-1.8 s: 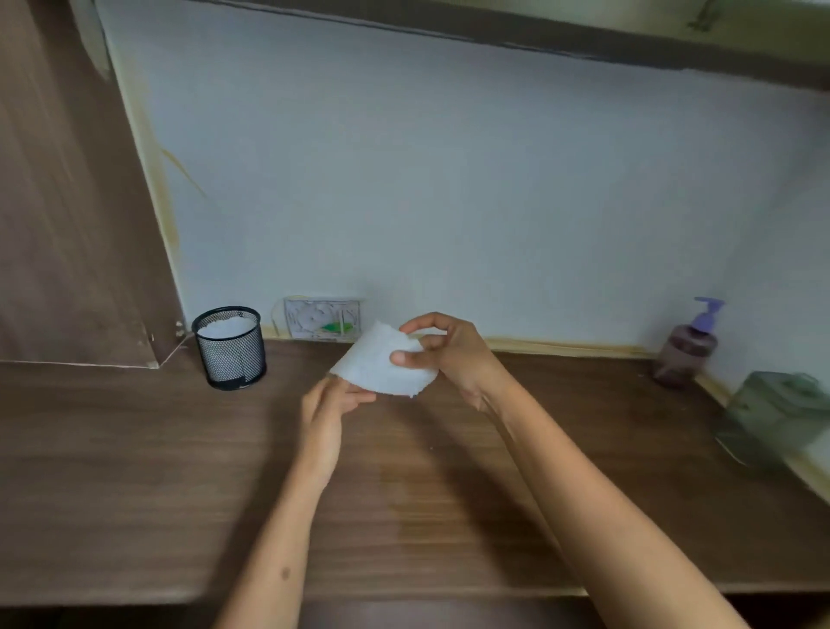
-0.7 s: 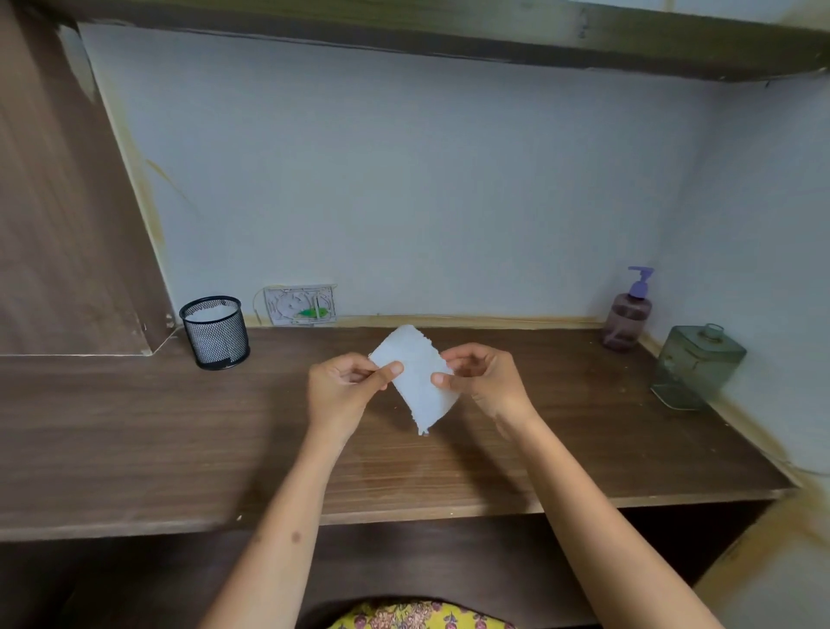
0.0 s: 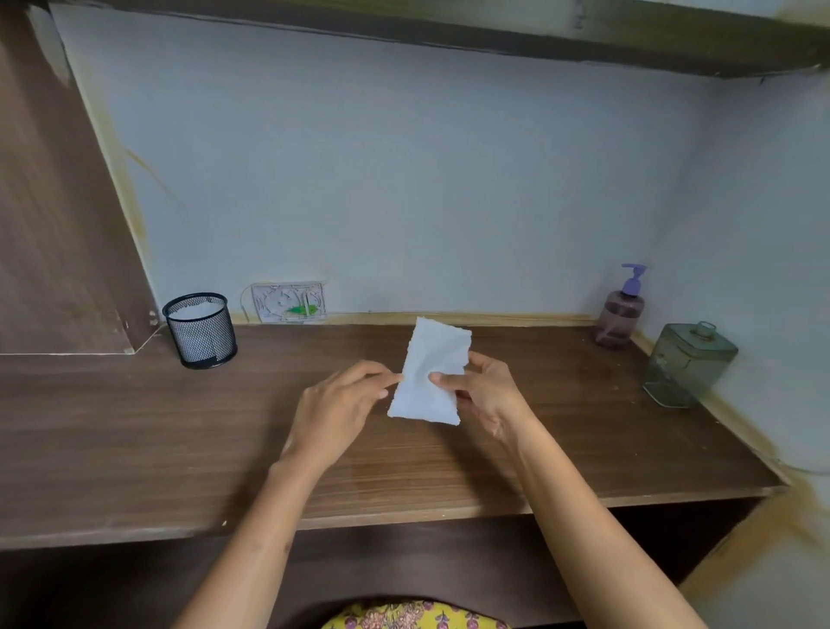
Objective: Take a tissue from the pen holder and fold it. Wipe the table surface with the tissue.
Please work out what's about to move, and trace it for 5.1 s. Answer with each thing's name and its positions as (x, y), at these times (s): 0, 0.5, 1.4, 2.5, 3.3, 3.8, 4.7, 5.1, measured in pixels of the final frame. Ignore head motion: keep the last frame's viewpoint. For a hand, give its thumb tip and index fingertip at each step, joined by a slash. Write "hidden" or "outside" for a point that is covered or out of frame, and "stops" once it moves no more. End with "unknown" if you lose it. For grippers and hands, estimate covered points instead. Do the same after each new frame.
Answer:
white paper tissue: (431, 371) (431, 363) (421, 383) (436, 353) (516, 338) (347, 339) (552, 351) (449, 341)
left hand: (379, 396)/(400, 378) (407, 366)/(407, 359) (392, 368)/(413, 362) (400, 353)/(397, 343) (321, 347)/(323, 329) (310, 348)/(313, 332) (316, 351)/(322, 335) (314, 351)/(320, 335)
right hand: (429, 380)/(437, 358) (427, 368)/(423, 358) (444, 372)/(427, 365) (436, 358)/(434, 346) (492, 341)/(488, 339) (361, 348)/(341, 343) (543, 366)/(538, 359) (441, 356)/(437, 345)

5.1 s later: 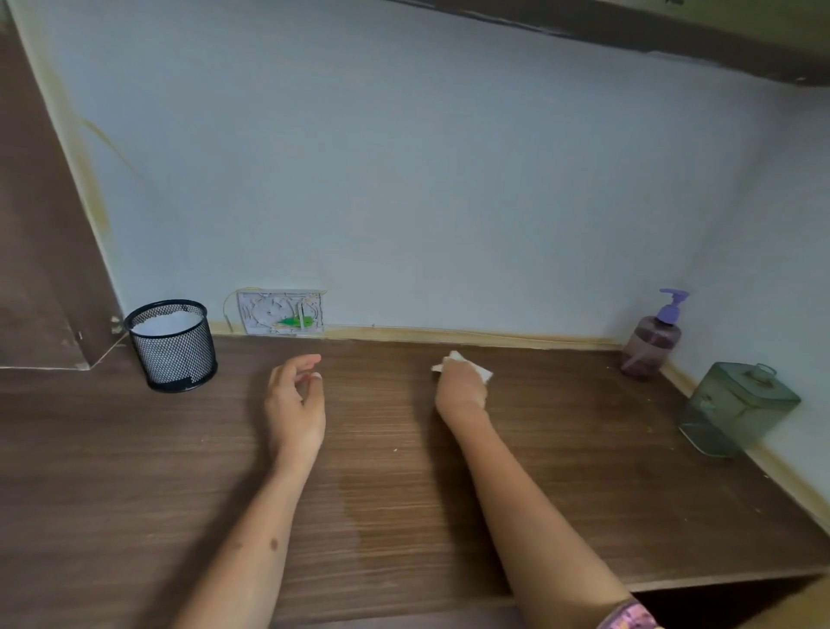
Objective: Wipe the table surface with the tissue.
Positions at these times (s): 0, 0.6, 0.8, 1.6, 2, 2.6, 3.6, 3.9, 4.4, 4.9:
white paper tissue: (464, 366) (417, 407) (497, 398) (414, 373) (397, 449) (583, 429) (390, 424) (514, 419) (481, 435) (435, 495)
right hand: (455, 383)/(450, 369) (439, 415)/(405, 402) (516, 410)/(481, 391) (423, 390)/(403, 368) (432, 457)/(393, 444) (598, 460)/(571, 423) (419, 441)/(378, 423) (532, 440)/(496, 416) (487, 464)/(472, 430) (476, 519)/(429, 492)

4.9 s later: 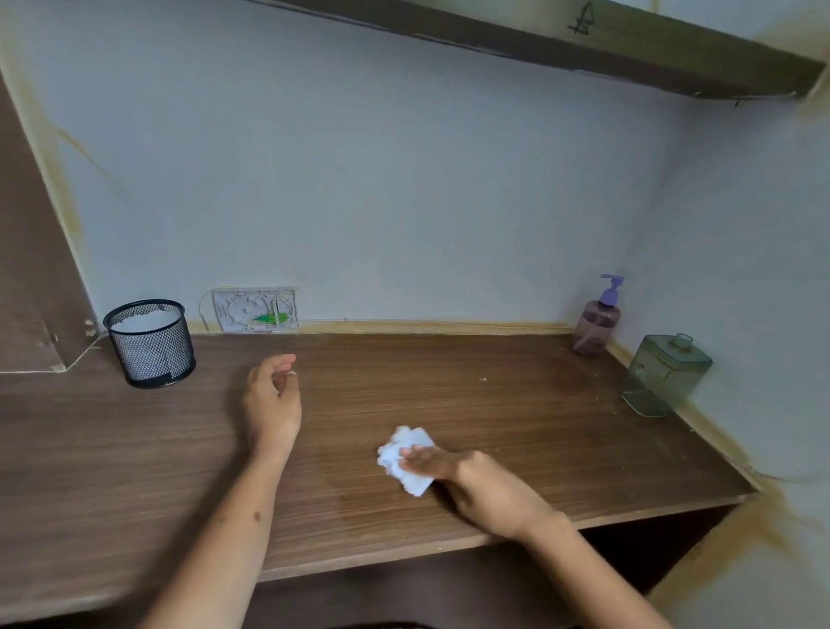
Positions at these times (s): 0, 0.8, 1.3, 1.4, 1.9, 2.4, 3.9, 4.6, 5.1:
white paper tissue: (407, 460) (424, 449) (405, 462) (445, 452) (534, 440) (506, 456) (638, 389) (400, 482) (604, 380)
right hand: (444, 478)/(402, 459) (434, 490)/(413, 438) (438, 492)/(393, 445) (480, 484)/(435, 438) (549, 435)/(526, 427) (513, 436)/(514, 434) (657, 405)/(650, 397) (426, 497)/(396, 491) (620, 390)/(613, 391)

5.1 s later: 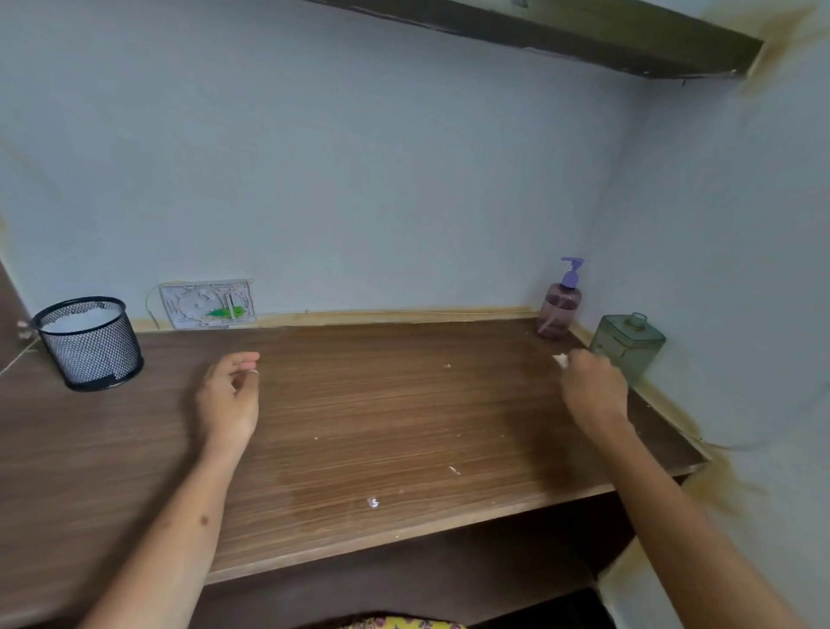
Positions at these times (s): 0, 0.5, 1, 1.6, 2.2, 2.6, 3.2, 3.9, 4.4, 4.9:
white paper tissue: (563, 361) (442, 354) (426, 402) (461, 440) (368, 506) (570, 446) (423, 458) (582, 386) (354, 375) (425, 416)
right hand: (577, 370)/(572, 371) (457, 363)/(451, 357) (450, 408)/(425, 406) (474, 496)/(463, 478) (381, 529)/(360, 516) (600, 479)/(577, 458) (433, 445)/(422, 440) (591, 400)/(589, 392) (375, 387)/(353, 384) (451, 431)/(426, 420)

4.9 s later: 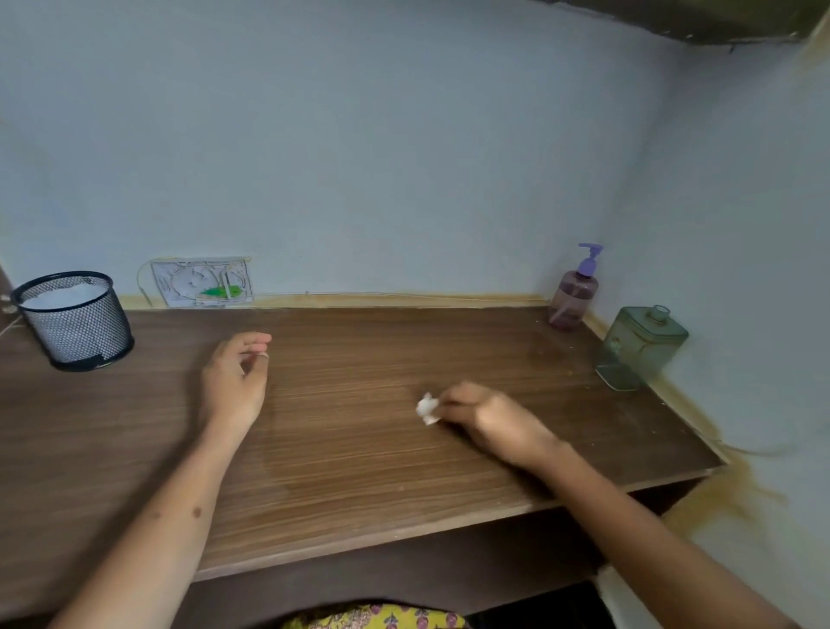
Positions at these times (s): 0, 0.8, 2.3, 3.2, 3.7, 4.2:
white paper tissue: (428, 409) (557, 431) (519, 399) (435, 399) (413, 404) (487, 457)
right hand: (456, 425)/(430, 412) (584, 458)/(558, 441) (521, 399)/(517, 405) (455, 415)/(434, 405) (433, 417)/(409, 412) (500, 477)/(485, 468)

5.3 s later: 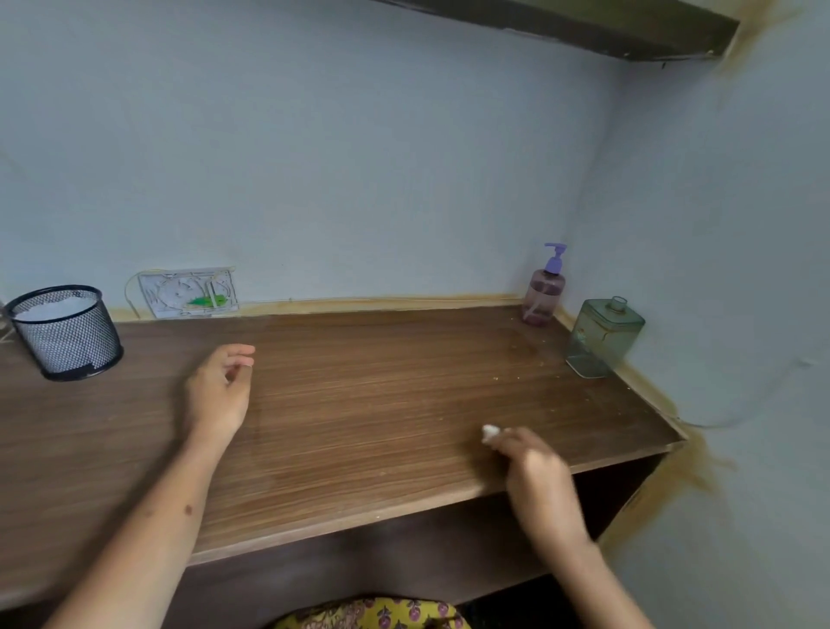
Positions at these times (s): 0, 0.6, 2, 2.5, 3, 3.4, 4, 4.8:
white paper tissue: (492, 434) (444, 373) (398, 422) (328, 455) (345, 437) (486, 400) (297, 471) (294, 461)
right hand: (520, 471)/(484, 440) (461, 392)/(443, 388) (426, 461)/(393, 413) (366, 448)/(341, 434) (385, 462)/(337, 438) (492, 396)/(480, 389) (313, 479)/(297, 486) (305, 470)/(296, 477)

